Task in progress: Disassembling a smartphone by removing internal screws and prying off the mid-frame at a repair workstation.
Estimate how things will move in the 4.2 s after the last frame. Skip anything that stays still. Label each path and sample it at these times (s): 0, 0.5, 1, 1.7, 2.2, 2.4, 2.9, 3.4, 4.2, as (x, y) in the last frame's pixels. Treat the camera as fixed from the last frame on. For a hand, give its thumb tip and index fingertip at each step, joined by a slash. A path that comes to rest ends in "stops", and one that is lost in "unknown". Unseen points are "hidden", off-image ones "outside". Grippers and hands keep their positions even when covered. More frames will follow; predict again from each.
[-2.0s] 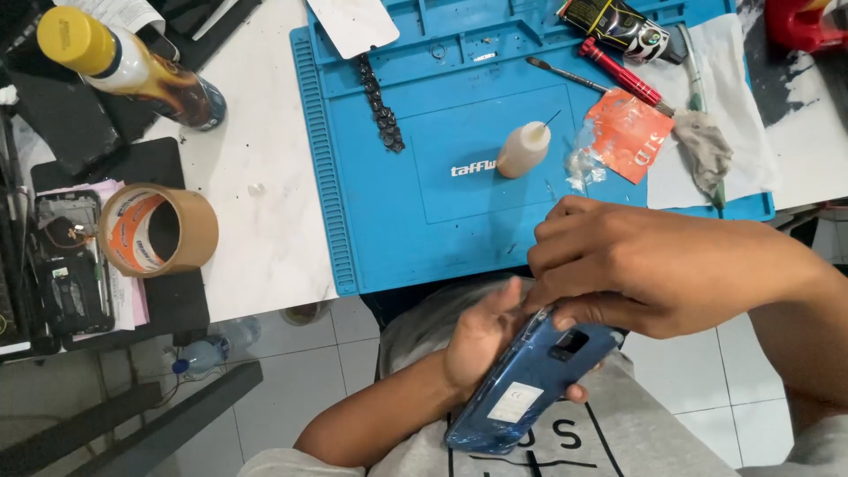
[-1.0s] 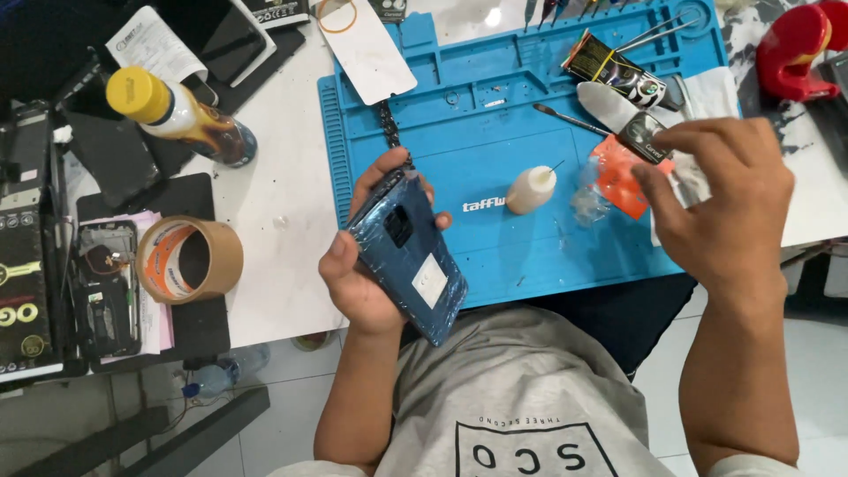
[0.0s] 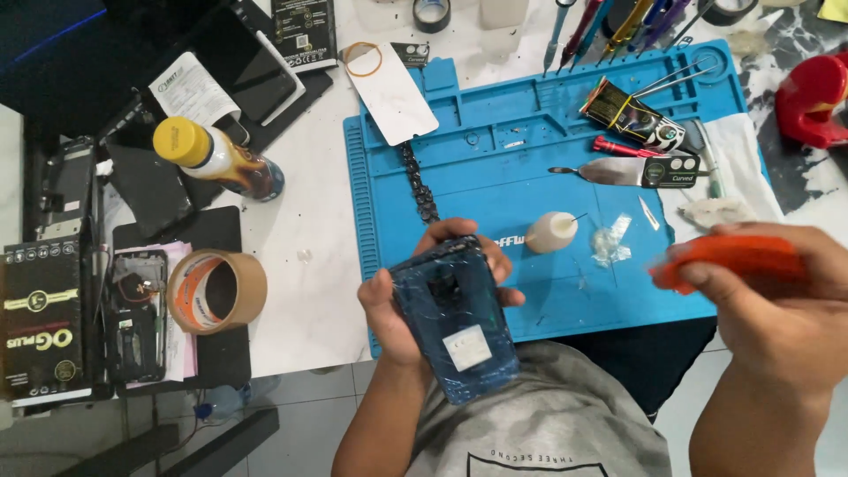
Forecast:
smartphone body: (453, 319) (502, 393) outside outside outside (521, 476) (497, 285) (483, 263) (482, 258)
blue phone back cover: (454, 323) (502, 402) outside outside outside outside (496, 288) (481, 275) (481, 268)
orange plastic pry card: (729, 260) (663, 302) (608, 441) outside outside (600, 470) (570, 294) (553, 285) (541, 303)
left hand: (383, 271)/(470, 234) (445, 333)/(542, 304) (479, 418)/(565, 406) (458, 420)/(527, 404) outside/(544, 408) outside/(550, 421) (501, 283)/(533, 200) (508, 289)/(517, 232) (508, 265)/(497, 245)
right hand: (689, 257)/(734, 226) (606, 308)/(620, 278) (583, 458)/(576, 433) outside outside outside (537, 296)/(555, 310) (528, 282)/(534, 285) (530, 282)/(545, 285)

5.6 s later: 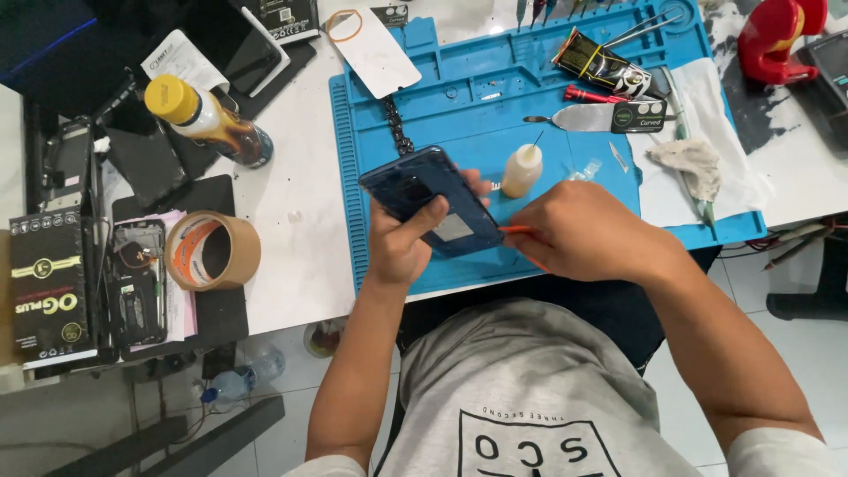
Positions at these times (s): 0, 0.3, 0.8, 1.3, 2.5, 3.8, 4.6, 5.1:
smartphone body: (432, 200) (431, 195) (413, 233) (436, 225) (439, 223) (480, 201) (473, 212) (459, 225)
blue phone back cover: (432, 204) (429, 201) (415, 239) (434, 228) (438, 227) (483, 202) (468, 217) (454, 228)
orange plastic pry card: (522, 236) (516, 214) (492, 233) (516, 215) (539, 248) (615, 163) (577, 184) (535, 208)
left hand: (454, 203)/(454, 178) (441, 197)/(425, 184) (401, 244)/(397, 224) (422, 236)/(414, 216) (424, 235)/(412, 218) (451, 217)/(448, 208) (443, 226)/(446, 215) (458, 229)/(457, 225)
right hand: (520, 239)/(531, 243) (536, 212)/(551, 217) (520, 228)/(529, 239) (544, 209)/(546, 215) (526, 227)/(554, 236) (585, 171)/(576, 173) (533, 199)/(537, 191) (518, 208)/(539, 219)

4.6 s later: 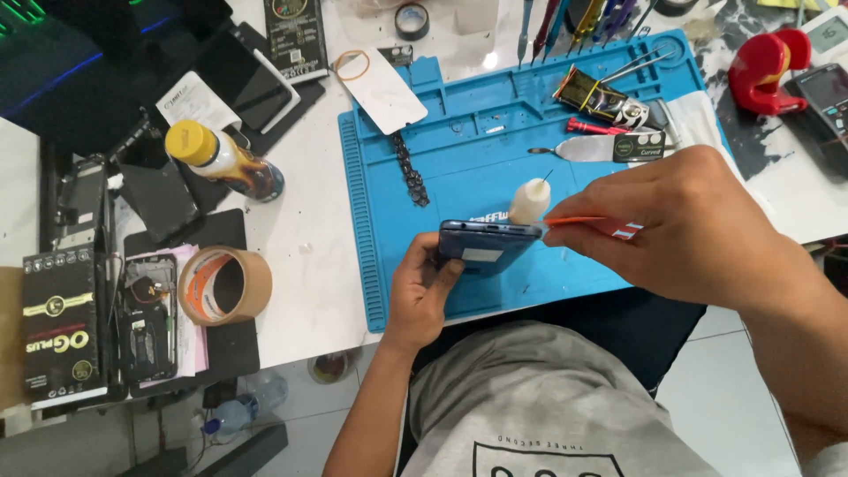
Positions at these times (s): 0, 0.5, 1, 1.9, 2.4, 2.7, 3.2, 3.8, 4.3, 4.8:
smartphone body: (485, 245) (471, 257) (472, 245) (447, 239) (454, 255) (448, 264) (446, 275) (454, 278) (466, 280) (464, 300)
blue phone back cover: (484, 253) (472, 265) (472, 254) (446, 239) (455, 267) (687, 125) (592, 152) stops
orange plastic pry card: (594, 227) (559, 250) (546, 245) (540, 276) (563, 296) (752, 230) (694, 182) (665, 167) stops
left hand: (456, 260)/(458, 248) (471, 262)/(469, 257) (470, 257)/(469, 236) (460, 245)/(453, 216) (399, 278)/(451, 215) (380, 277)/(455, 216) (389, 296)/(451, 227) (435, 308)/(459, 236) (446, 302)/(467, 235) (485, 322)/(474, 274)
right hand: (549, 238)/(552, 230) (534, 245)/(555, 256) (514, 255)/(562, 263) (509, 281)/(508, 272) (506, 322)/(520, 285) (738, 182)/(765, 156) (650, 165)/(722, 132) (512, 291)/(507, 278) (529, 283)/(525, 288) (542, 341)/(544, 314)

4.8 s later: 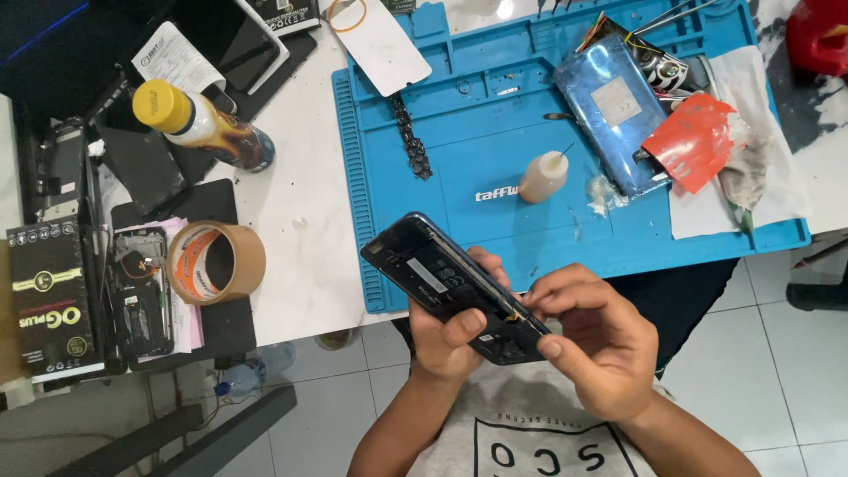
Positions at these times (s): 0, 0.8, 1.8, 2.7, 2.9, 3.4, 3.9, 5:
smartphone body: (460, 289) (460, 284) (540, 295) (434, 259) (437, 270) (443, 260) (482, 235) (478, 233)
small needle-tip squeeze bottle: (542, 176) (542, 176) (542, 176) (545, 75) (509, 16) (487, 34) stops
left hand: (482, 314)/(473, 259) (498, 316)/(448, 238) (507, 306)/(548, 257) (435, 251)/(445, 204) (437, 258)/(447, 213) (442, 247)/(455, 203) (477, 220)/(486, 177) (463, 222)/(478, 177)
right hand: (543, 338)/(548, 308) (541, 292)/(552, 277) (567, 282)/(566, 276) (524, 112)/(560, 51) (488, 44)/outside (512, 60)/outside (783, 25)/(801, 3) (676, 109)/(674, 93)

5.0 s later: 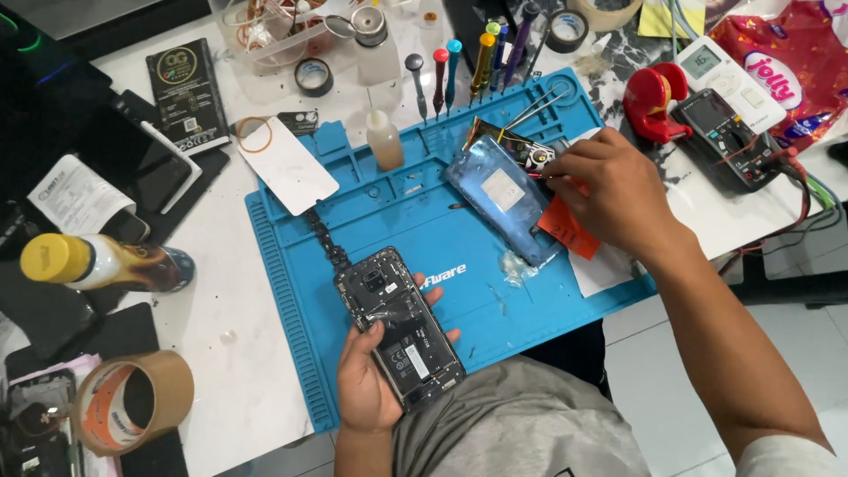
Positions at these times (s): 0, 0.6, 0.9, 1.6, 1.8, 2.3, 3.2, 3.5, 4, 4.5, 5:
smartphone body: (399, 329) (401, 327) (400, 329) (412, 331) (412, 334) (414, 333) (420, 336) (415, 337) (400, 347) (389, 362) (382, 361)
red precision screwdriver: hidden (537, 185) (548, 150) (473, 267) (449, 264) (436, 262) (430, 257) (418, 265) (404, 273) (394, 287) (393, 277)
left hand: (381, 323)/(392, 272) (385, 320)/(395, 270) (386, 323)/(393, 275) (409, 319)/(417, 273) (412, 321)/(418, 273) (414, 322)/(423, 281) (421, 320)/(423, 284) (414, 322)/(417, 289) (396, 338)/(397, 282) (336, 336)/(385, 294) (319, 331)/(377, 290)
right hand: (553, 186)/(547, 174) (540, 201)/(532, 169) (555, 166)/(554, 151) (456, 279)/(494, 249) (434, 274)/(462, 250) (425, 271)/(438, 249) (407, 258)/(431, 237) (427, 272)/(414, 264) (422, 279)/(408, 275) (411, 287)/(401, 286) (382, 291)/(379, 272)

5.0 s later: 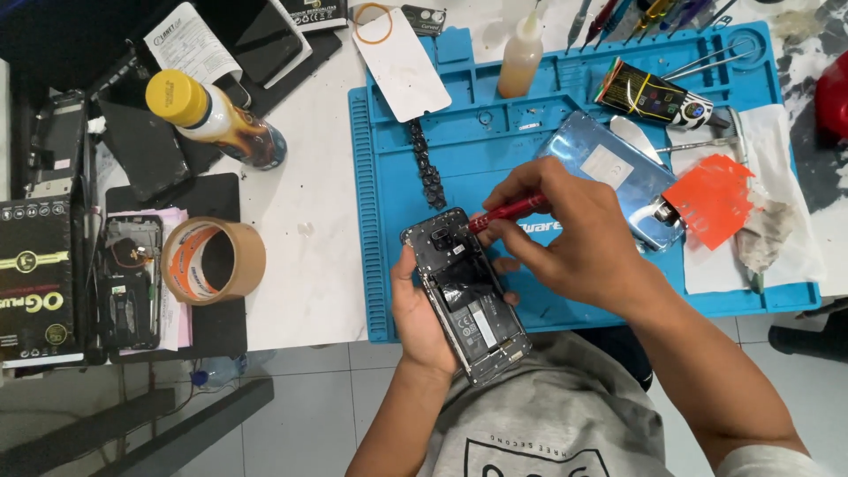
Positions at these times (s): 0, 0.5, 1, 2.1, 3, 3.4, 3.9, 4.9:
red precision screwdriver: (514, 209) (517, 196) (512, 204) (513, 222) (512, 200) (508, 207) (506, 214) (545, 197)
left hand: (409, 247)/(476, 222) (398, 257)/(465, 212) (399, 256)/(456, 210) (420, 255)/(469, 212) stops
right hand: (495, 222)/(502, 199) (501, 206)/(514, 180) (492, 213)/(504, 189) (484, 218)/(506, 215) (499, 222)/(501, 174) (523, 209)/(517, 212) (526, 223)/(512, 216) (532, 209)/(538, 186)

